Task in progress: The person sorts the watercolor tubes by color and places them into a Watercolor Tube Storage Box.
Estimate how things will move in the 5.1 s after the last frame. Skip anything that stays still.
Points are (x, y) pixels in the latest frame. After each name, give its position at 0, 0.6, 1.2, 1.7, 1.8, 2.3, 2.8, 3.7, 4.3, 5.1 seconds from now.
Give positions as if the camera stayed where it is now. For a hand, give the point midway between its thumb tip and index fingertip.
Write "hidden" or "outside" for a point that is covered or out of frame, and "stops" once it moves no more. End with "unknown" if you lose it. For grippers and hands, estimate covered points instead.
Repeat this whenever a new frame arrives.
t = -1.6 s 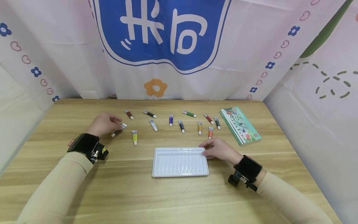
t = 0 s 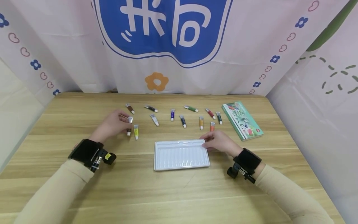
dark brown paint tube: (129, 127) (154, 143) (160, 152) (161, 157) stops
left hand: (127, 122) (151, 138) (158, 145) (161, 152) (161, 152) (160, 156) (159, 157) (156, 152) (147, 138) (127, 112)

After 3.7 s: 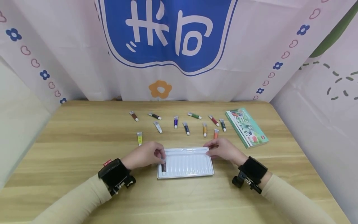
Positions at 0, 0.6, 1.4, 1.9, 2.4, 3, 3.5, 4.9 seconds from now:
reddish brown paint tube: (134, 116) (134, 116) (134, 116) (135, 117) (135, 116) (136, 117) (140, 119) (167, 146)
left hand: (160, 160) (151, 145) (131, 120) (132, 115) (132, 114) (134, 114) (137, 116) (166, 142)

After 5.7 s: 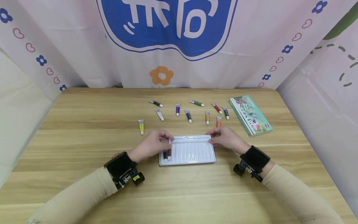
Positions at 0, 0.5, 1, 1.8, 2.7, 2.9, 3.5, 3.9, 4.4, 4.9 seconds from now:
left hand: (168, 143) (168, 146) (169, 149) (168, 155) (167, 152) (164, 150) (152, 137) (139, 124) stops

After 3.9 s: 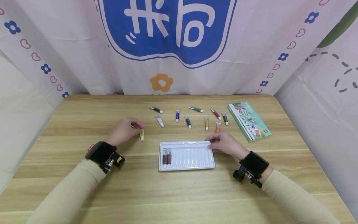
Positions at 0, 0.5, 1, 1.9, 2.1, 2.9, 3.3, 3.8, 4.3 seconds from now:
yellow paint tube: (142, 133) (142, 134) (142, 132) (145, 134) (149, 133) (171, 147) (173, 154) (174, 158) (173, 158)
left hand: (139, 130) (138, 127) (139, 129) (144, 127) (148, 127) (168, 141) (171, 147) (172, 151) (171, 158)

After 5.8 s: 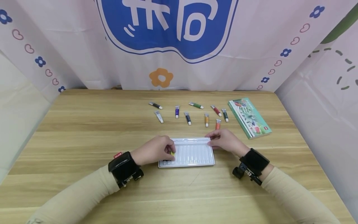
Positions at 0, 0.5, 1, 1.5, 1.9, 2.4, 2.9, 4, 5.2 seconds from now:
ochre paint tube: (206, 119) (206, 119) (206, 119) (206, 119) (206, 120) (207, 121) (210, 120) (189, 137) (177, 154)
left hand: (170, 157) (161, 149) (160, 153) stops
right hand: (202, 141) (202, 141) (201, 140) (203, 118) (200, 117) (199, 117) (202, 117) (183, 134) (171, 151)

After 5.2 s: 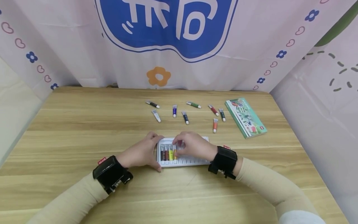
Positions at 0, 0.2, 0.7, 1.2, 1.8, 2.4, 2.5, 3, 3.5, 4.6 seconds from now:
right hand: (169, 150) (168, 150) (168, 155) (169, 157) (169, 156) (181, 145) (185, 141) (207, 120) (216, 120) (206, 123)

